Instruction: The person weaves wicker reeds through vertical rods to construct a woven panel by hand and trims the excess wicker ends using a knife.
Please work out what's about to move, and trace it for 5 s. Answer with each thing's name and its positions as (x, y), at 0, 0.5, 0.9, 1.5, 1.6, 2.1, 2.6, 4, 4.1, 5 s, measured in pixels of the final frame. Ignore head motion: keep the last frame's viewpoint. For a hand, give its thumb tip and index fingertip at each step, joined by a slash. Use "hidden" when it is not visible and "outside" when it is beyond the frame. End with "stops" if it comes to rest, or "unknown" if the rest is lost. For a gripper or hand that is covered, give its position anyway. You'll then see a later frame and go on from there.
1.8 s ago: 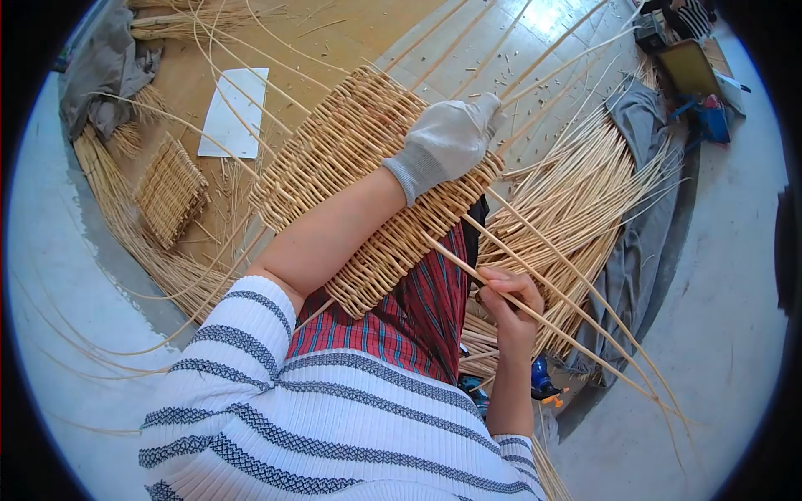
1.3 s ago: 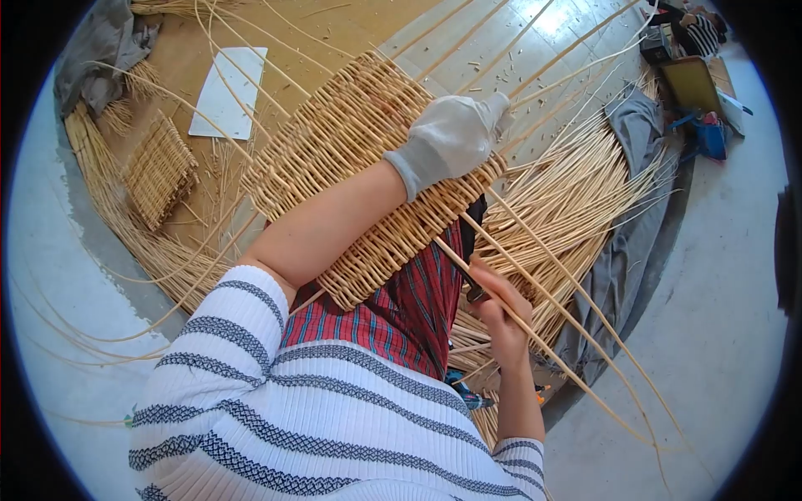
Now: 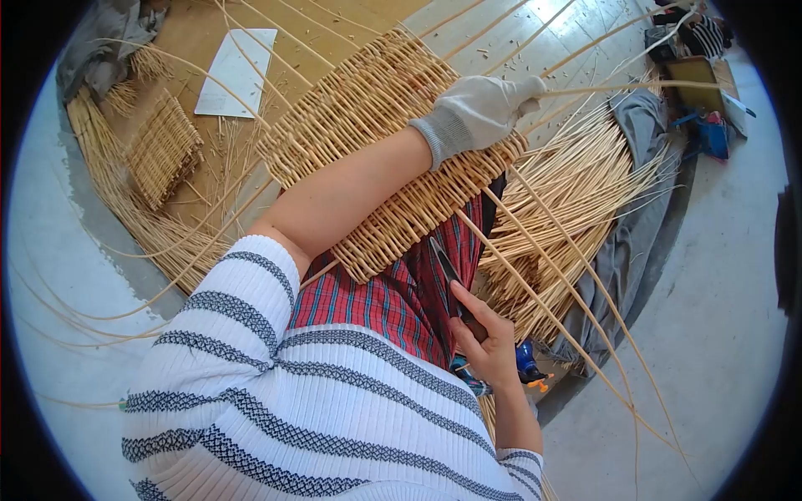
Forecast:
woven wicker panel with protruding rods: (382, 138) (383, 134) (380, 134) (384, 130) (382, 130) (382, 133) (386, 127) (459, 123) (458, 121) (460, 113)
knife with wooden handle: (456, 288) (457, 282) (456, 287) (464, 289) (462, 287) (460, 288) (455, 264) (504, 270) (504, 270) (499, 278)
long wicker rod: (560, 328) (561, 322) (559, 326) (559, 314) (559, 317) (558, 322) (552, 311) (602, 315) (600, 311) (588, 293)
long wicker rod: hidden hidden hidden hidden hidden hidden hidden (569, 330) (570, 336) (557, 313)
left hand: (518, 105)/(532, 87) (509, 102)/(527, 87) (518, 108)/(528, 92) (522, 108)/(530, 95) (522, 107)/(532, 95) (522, 109)/(532, 99) (532, 106)/(534, 93) (450, 206)/(469, 142) (451, 202)/(467, 142) (442, 212)/(477, 138)
right hand: (454, 324)/(456, 286) (458, 314)/(455, 278) (457, 315)/(452, 280) (464, 316)/(460, 283) (462, 317)/(457, 283) (459, 312)/(454, 278) (457, 277)/(449, 246) (547, 286)/(534, 270) (561, 303)/(545, 287) (531, 265)/(499, 251)

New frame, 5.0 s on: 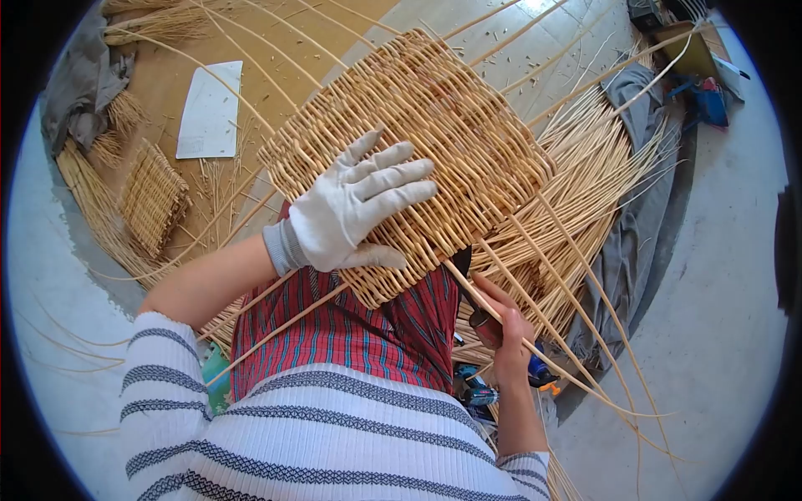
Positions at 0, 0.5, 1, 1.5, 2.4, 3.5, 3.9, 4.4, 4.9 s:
woven wicker panel with protruding rods: (411, 157) (404, 163) (401, 171) (398, 179) (398, 183) (418, 168) (421, 174) (426, 162) (416, 154)
knife with wooden handle: (479, 318) (476, 302) (491, 280) (463, 336) (442, 326) (452, 306) (453, 326) (474, 299) (474, 299)
long wicker rod: (564, 348) (563, 350) (561, 358) (559, 366) (551, 351) (564, 339) (580, 349) (596, 292) (583, 297)
long wicker rod: (539, 354) (549, 362) (544, 372) (537, 382) (535, 381) (548, 360) (560, 369) (578, 316) (568, 322)
right hand: (510, 307)/(477, 290) (487, 289)/(463, 263) (479, 287)/(494, 276) (458, 361)/(465, 341) (437, 353)/(439, 322) (446, 334)/(434, 293) (476, 329)/(442, 292) (458, 256)/(454, 247) (482, 232)/(496, 233)

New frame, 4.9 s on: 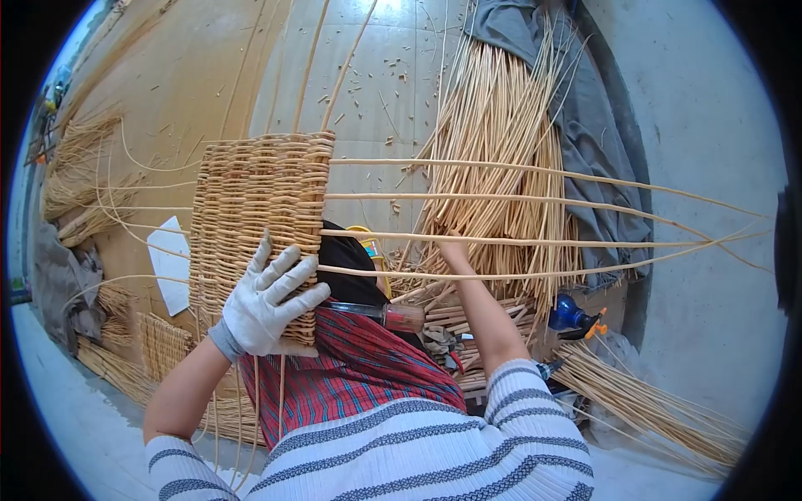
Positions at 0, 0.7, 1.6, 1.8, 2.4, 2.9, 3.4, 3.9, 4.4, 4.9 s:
woven wicker panel with protruding rods: (261, 232) (248, 248) (246, 233) (244, 236) (237, 253) (241, 252) (241, 244) (257, 227) (258, 225) (267, 209)
knife with wooden handle: (378, 314) (378, 314) hidden hidden (399, 305) (389, 355) (384, 342) (376, 324) stops
long wicker rod: (514, 242) (499, 255) (452, 255) (458, 255) (484, 295) (461, 301) (455, 306) (446, 247) (440, 240) (519, 211)
long wicker rod: (514, 277) (491, 289) (450, 296) (461, 296) (486, 333) (472, 346) (461, 317) (452, 290) (445, 282) (518, 252)
long wicker rod: hidden (476, 351) (478, 341) (483, 317) (496, 399) (489, 385) (481, 368) (466, 350) (455, 345) (525, 318)
left hand: (311, 355)/(327, 289) (314, 358)/(307, 267) (314, 358)/(298, 263) (316, 355)/(299, 260) (316, 362)/(293, 269) (322, 351)/(296, 248) (315, 351)/(302, 264) (321, 346)/(321, 261) (319, 349)/(321, 263) (307, 336)/(317, 245)
right hand: (432, 237)/(449, 229) (415, 344)/(436, 340) (366, 307)/(347, 293) (357, 297)/(344, 292) (382, 320)/(379, 297) (398, 384)/(377, 342) (395, 365)/(369, 338) (389, 345)/(357, 322) (382, 330)/(349, 313) (371, 325)/(344, 307)

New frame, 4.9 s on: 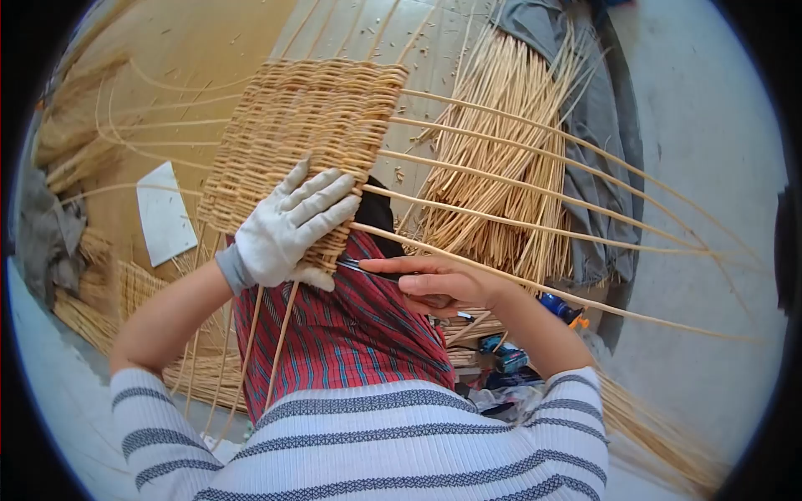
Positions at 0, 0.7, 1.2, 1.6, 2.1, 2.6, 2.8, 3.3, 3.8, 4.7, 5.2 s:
woven wicker panel with protruding rods: (303, 153) (312, 150) (309, 152) (299, 166) (272, 170) (263, 182) (262, 181) (260, 178) (251, 199) (251, 211) (240, 206)
knife with wooden handle: (401, 282) (401, 279) (401, 279) (401, 279) hidden hidden hidden hidden hidden (372, 338) (307, 358)
long wicker rod: (551, 193) (548, 171) (557, 166) (550, 168) (555, 185) (561, 202) (548, 204) (514, 208) (473, 213) (481, 257) (456, 284)
long wicker rod: (545, 229) (542, 210) (552, 203) (533, 204) (540, 220) (546, 236) (537, 239) (510, 249) (478, 260) (480, 291) (447, 311)
long wicker rod: (545, 289) (543, 310) (551, 301) (523, 295) (514, 299) (505, 302) (501, 308) (490, 326) (477, 345) (475, 327) (450, 358)
long wicker rod: hidden hidden (485, 188) (518, 305) (497, 324) (406, 329) (402, 321) (460, 284) (467, 330) (470, 318) (471, 324)
left hand: (325, 291)/(354, 196) (328, 297)/(347, 215) (331, 295)/(347, 212) (329, 297)/(342, 204) (327, 296)/(334, 210) (321, 298)/(330, 226) unknown
right hand: (403, 282)/(368, 263) (479, 202)/(485, 194) (466, 202)/(468, 207) (490, 320)/(501, 308) (424, 310)/(437, 310) (363, 316)/(356, 298) (370, 302)/(350, 281) (363, 271)/(348, 269) (338, 291)/(328, 278) (380, 361)/(373, 345) (344, 285)/(345, 284)

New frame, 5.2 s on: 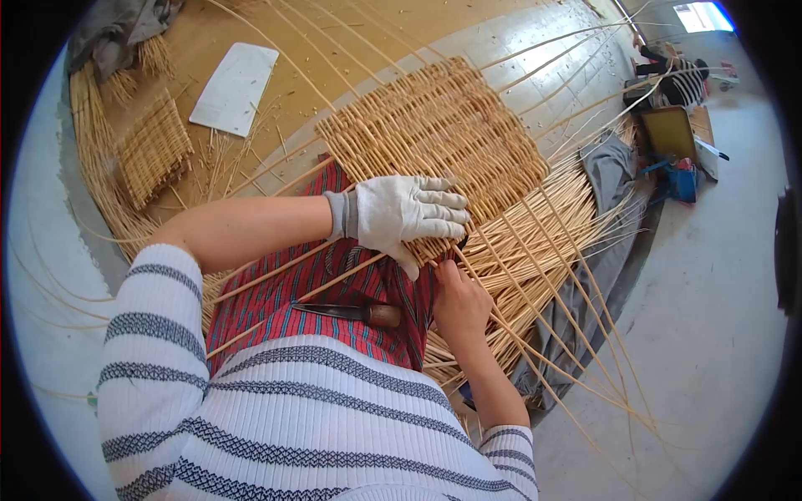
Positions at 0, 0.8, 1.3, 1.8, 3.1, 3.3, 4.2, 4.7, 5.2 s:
woven wicker panel with protruding rods: (434, 150) (425, 151) (427, 164) (432, 159) outside outside (500, 157) (482, 150) (534, 168)
knife with wooden handle: (357, 313) (357, 313) (335, 304) (449, 299) (570, 249) (601, 249) (567, 186) (552, 182) (621, 194)
long wicker rod: (533, 351) (532, 365) (508, 404) (499, 373) hidden hidden hidden hidden hidden
left hand: (411, 277)/(463, 224) (419, 285)/(476, 226) (415, 235)/(450, 153) (340, 106)/(357, 106) unknown
right hand: (442, 272)/(444, 272) (475, 333)/(483, 325) (348, 314)/(344, 298) (426, 302)/(432, 299) (567, 256)/(570, 258) (588, 250)/(595, 255) (550, 178)/(552, 170) (538, 177)/(538, 173) (613, 171)/(609, 158)

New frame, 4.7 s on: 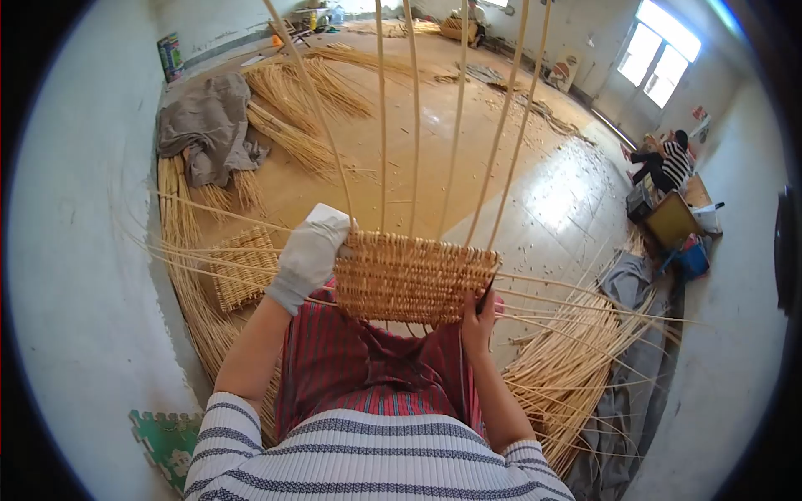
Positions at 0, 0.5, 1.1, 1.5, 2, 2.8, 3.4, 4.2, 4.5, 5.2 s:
woven wicker panel with protruding rods: (411, 278) (418, 277) (417, 274) (422, 274) (418, 275) (409, 275) (406, 280) (395, 277) (398, 279) (390, 275)
knife with wooden handle: (484, 298) (515, 286) (507, 282) (506, 278) (504, 279) (488, 249) (490, 261) (515, 198) (497, 160) (429, 175)
left hand: (342, 250)/(355, 231) (349, 253)/(358, 223) (341, 252)/(356, 222) (339, 253)/(357, 225) (340, 252)/(355, 226) (364, 253)/(354, 235) (372, 261)/(352, 238) (353, 184)/(378, 174) (375, 166)/(394, 203) (359, 172)/(392, 187)
right hand: (472, 297)/(474, 294) (501, 273)/(501, 265) (493, 279)/(487, 284) (491, 278)/(486, 288) (488, 274)/(481, 272) (464, 281)/(477, 250) (466, 271)/(484, 249) (498, 181)/(490, 159) (492, 158)/(471, 135) (453, 169)/(422, 153)

